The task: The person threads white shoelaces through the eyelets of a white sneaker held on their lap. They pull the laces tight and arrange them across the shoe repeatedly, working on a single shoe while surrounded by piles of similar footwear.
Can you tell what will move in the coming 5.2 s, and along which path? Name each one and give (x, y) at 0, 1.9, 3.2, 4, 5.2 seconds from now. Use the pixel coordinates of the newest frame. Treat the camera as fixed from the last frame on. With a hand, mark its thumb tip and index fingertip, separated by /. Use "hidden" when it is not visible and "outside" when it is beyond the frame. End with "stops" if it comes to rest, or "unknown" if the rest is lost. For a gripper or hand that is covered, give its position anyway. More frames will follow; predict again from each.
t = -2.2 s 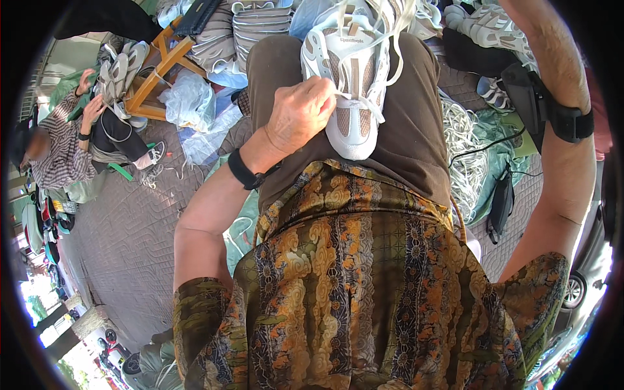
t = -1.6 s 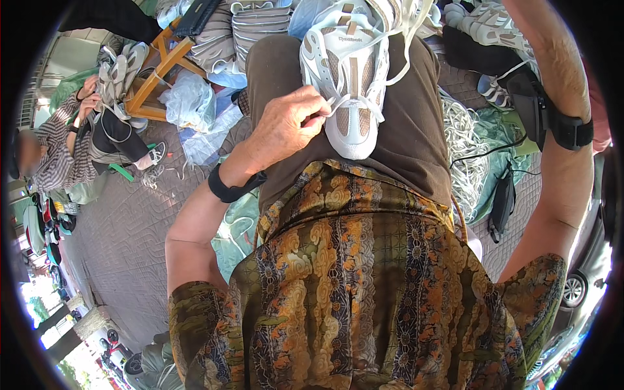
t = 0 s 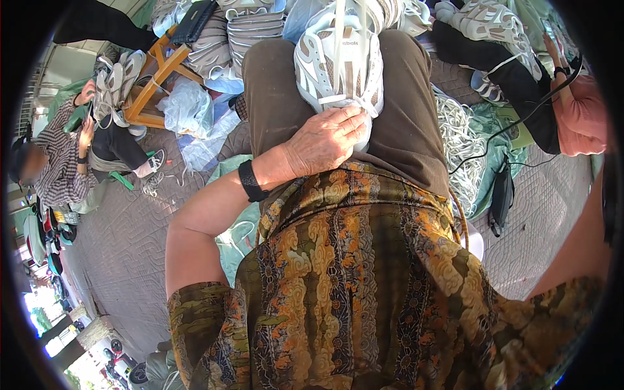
white and tan sneaker upper: (341, 73) (347, 86) (339, 84) stops
white flat shoelace: (347, 96) (358, 65) (341, 86) (352, 91) (341, 92)
left hand: (347, 140)/(363, 127) (376, 39)/(378, 47) (294, 95)/(299, 79) (284, 80)/(278, 82) (139, 161)/(137, 163)

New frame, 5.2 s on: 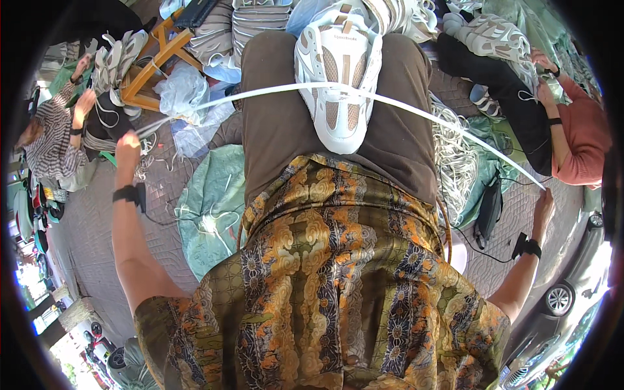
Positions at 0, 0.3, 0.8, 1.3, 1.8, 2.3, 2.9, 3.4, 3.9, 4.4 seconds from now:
left hand: (135, 136)/(133, 139) (109, 178)/(108, 184) (110, 196)/(113, 201) (123, 213)/(124, 216) (155, 192)/(155, 191) (254, 94)/(257, 87) (317, 84)/(321, 77) (321, 85)/(331, 74) (328, 79)/(336, 65) (322, 85)/(324, 80)
right hand: (544, 189)/(544, 188) (563, 226)/(564, 218) (572, 249)/(574, 242) (427, 111)/(425, 109) (377, 86)/(381, 87) (386, 92)/(383, 88) (389, 91)/(378, 87) (382, 88)/(377, 86) (380, 81)/(377, 69) (374, 96)/(368, 82)

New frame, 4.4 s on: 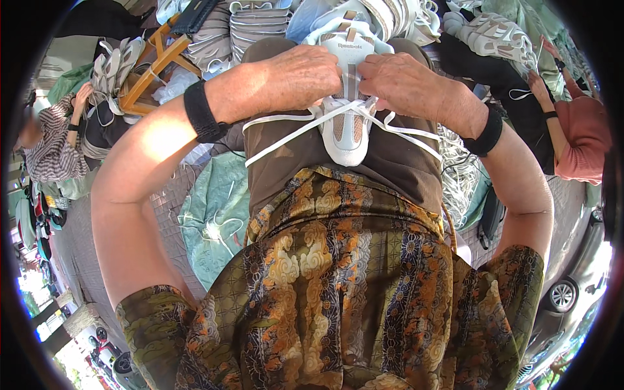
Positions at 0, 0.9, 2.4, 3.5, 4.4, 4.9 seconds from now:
white flat shoelace: (349, 107) (349, 104) (350, 94) (343, 93) (365, 95) (366, 94)
left hand: (322, 94)/(324, 89) (337, 88)/(331, 87) (310, 88)/(306, 78) (138, 107)/(138, 109) outside/(305, 366) outside/(329, 358)
right hand: (376, 104)/(370, 90) (358, 78)/(361, 79) (451, 85)/(443, 77) (404, 67)/(395, 94) (408, 87)/(403, 90) (412, 82)/(406, 84)

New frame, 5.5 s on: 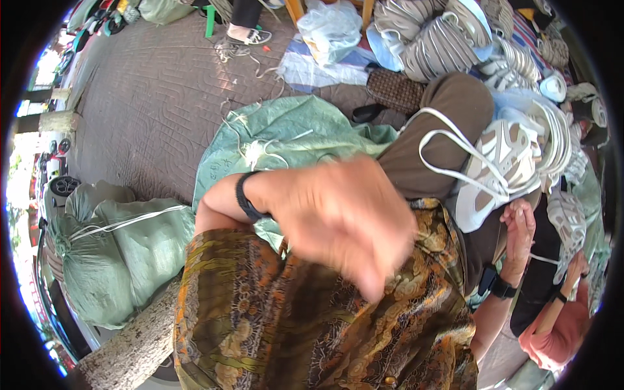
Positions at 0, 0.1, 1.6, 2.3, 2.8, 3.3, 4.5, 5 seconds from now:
left hand: (345, 287)/(369, 277) (364, 152)/(362, 164) (354, 152)/(354, 153) (366, 79)/(372, 68) (477, 162)/(487, 158) (476, 184)/(480, 181) (491, 164)/(492, 164) (478, 174)/(485, 179)
right hand: (519, 209)/(515, 206) (520, 209)/(517, 206) (516, 214)/(510, 212) (513, 206)/(508, 205) (508, 191)/(512, 188) (513, 186)/(515, 184) (538, 219)/(538, 213) (540, 294)/(542, 290)

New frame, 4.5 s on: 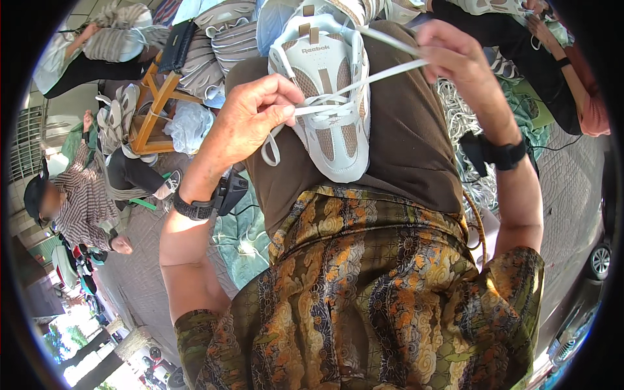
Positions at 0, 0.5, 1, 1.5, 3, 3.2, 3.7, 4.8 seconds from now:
white flat shoelace: (330, 105) (334, 104) (337, 104) (343, 103) (335, 101) stops
left hand: (294, 112)/(299, 107) (290, 141)/(300, 134) (298, 118)/(295, 102) (269, 112)/(265, 114) (246, 117)/(247, 117) (233, 112)/(232, 120) (232, 121)/(225, 112) (162, 225)/(166, 231)
right hand: (427, 51)/(419, 47) (549, 87)/(547, 81) (555, 76)/(555, 76) (552, 69)/(550, 71) (436, 67)/(433, 62) (444, 70)/(443, 63) (516, 91)/(510, 79) (392, 87)/(388, 86)

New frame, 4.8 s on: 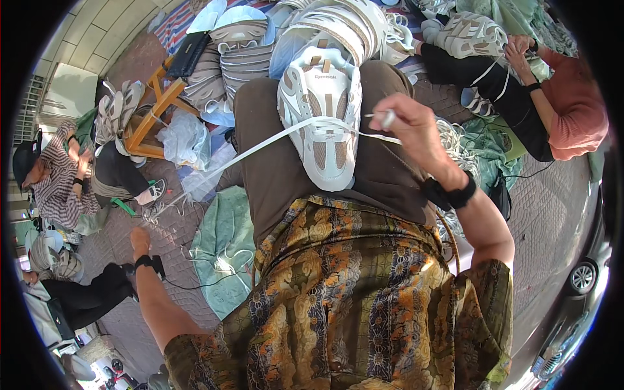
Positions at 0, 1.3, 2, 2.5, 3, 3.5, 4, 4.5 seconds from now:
white and tan sneaker upper: (323, 119) (325, 118) (324, 120) (327, 119) (329, 123) (326, 123) (329, 120) (331, 100)
white flat shoelace: (327, 124) (326, 123) (329, 127) (325, 136) (324, 132) (319, 131) (323, 134) (375, 215)
left hand: (142, 229)/(145, 235) (242, 132)/(245, 122) (300, 116)/(308, 108) (295, 115)/(306, 107) (287, 126)/(294, 122) (292, 114)/(291, 116) (306, 115)/(302, 113) (387, 285)/(401, 280)
right hand: (381, 116)/(378, 115) (376, 114)/(364, 111) (373, 115)/(363, 113) (353, 121)/(350, 116) (341, 119)/(337, 116) (331, 116)/(330, 114) (330, 117)/(327, 109) (136, 199)/(142, 195)

